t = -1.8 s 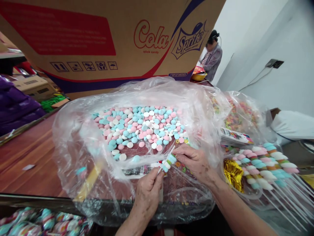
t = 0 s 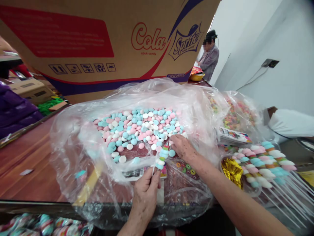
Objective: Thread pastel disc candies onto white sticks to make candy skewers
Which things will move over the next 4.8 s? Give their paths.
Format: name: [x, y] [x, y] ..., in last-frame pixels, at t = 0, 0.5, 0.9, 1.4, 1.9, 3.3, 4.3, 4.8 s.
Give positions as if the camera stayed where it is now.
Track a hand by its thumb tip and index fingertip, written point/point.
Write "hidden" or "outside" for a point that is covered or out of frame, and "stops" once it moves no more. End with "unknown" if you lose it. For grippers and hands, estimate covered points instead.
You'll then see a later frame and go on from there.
pastel candy skewer on white stick: [162, 159] [162, 159] [164, 160] [165, 158] [164, 159] [203, 155] hidden hidden
pastel candy skewer on white stick: hidden hidden [160, 158] [160, 156] [160, 157] hidden [148, 155] [148, 157]
right hand: [173, 144]/[170, 144] [172, 147]/[168, 148] [173, 140]/[173, 138] [172, 142]/[171, 140] [173, 149]/[166, 145] [203, 158]/[200, 143] [207, 151]/[199, 146] [157, 151]/[151, 151]

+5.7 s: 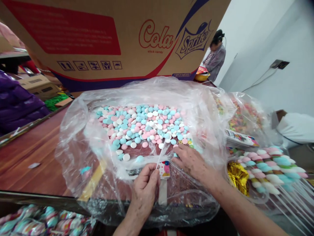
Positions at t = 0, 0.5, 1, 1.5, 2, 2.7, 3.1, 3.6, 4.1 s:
pastel candy skewer on white stick: [160, 157] [161, 158] [160, 157] [163, 157] [172, 159] [171, 158] [168, 159] [165, 157] [168, 154]
left hand: [159, 169]/[161, 171] [159, 169]/[161, 172] [159, 170]/[161, 173] [160, 169]/[163, 175] [165, 173]/[169, 175] [164, 172]/[169, 173] [164, 172]/[168, 174] [164, 170]/[166, 175] [163, 170]/[165, 174]
right hand: [176, 156]/[175, 156] [179, 147]/[177, 151] [181, 153]/[180, 155] [181, 157]/[176, 158] [182, 143]/[182, 142] [179, 147]/[176, 143] [177, 149]/[173, 144] [170, 159]/[163, 151] [196, 158]/[194, 160]

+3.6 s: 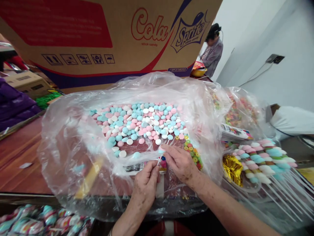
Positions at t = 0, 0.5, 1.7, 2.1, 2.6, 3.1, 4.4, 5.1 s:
pastel candy skewer on white stick: [161, 153] [164, 149] [170, 155] [171, 155] [167, 157] hidden [159, 150] [165, 151]
right hand: [166, 155]/[158, 147] [192, 153]/[190, 155] [184, 146]/[183, 143] [181, 149]/[177, 146] [174, 154]/[166, 152] [167, 139]/[163, 139] [169, 146]/[164, 146] [175, 139]/[174, 133]

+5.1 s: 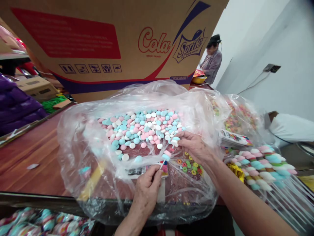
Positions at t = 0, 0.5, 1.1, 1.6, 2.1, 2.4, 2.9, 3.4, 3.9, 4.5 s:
right hand: [176, 143]/[176, 138] [173, 146]/[168, 141] [170, 154]/[162, 149] [186, 166]/[186, 168] [186, 167]/[182, 170] [184, 147]/[183, 145] [183, 148]/[179, 145] [183, 150]/[177, 148] [181, 148]/[178, 147] [179, 149]/[177, 148]

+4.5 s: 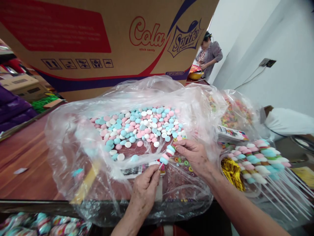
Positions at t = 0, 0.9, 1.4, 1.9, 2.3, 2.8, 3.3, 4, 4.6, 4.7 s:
pastel candy skewer on white stick: [167, 155] [163, 158] [162, 158] [164, 160] [159, 156] [155, 153] [155, 153] [157, 153] [160, 154] [160, 154]
left hand: [159, 172]/[163, 170] [158, 171]/[162, 172] [157, 172]/[159, 179] [157, 174]/[160, 181] [154, 169]/[156, 178] [151, 169]/[154, 171] [151, 168]/[154, 172] unknown
right hand: [176, 147]/[173, 146] [172, 153]/[164, 153] [174, 134]/[169, 130] [154, 142]/[150, 140] [168, 143]/[166, 147] [171, 146]/[168, 146] [167, 141]/[164, 143] [167, 141]/[164, 141] [169, 136]/[171, 134] [169, 136]/[170, 134]

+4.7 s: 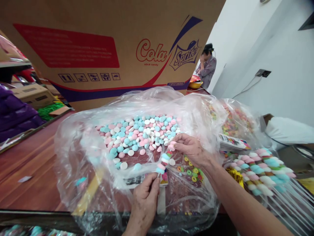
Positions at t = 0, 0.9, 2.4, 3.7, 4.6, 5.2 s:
pastel candy skewer on white stick: [164, 163] [162, 163] [211, 148] hidden [244, 189] [244, 189]
right hand: [173, 145]/[174, 143] [168, 151]/[165, 151] [210, 155]/[206, 140] unknown

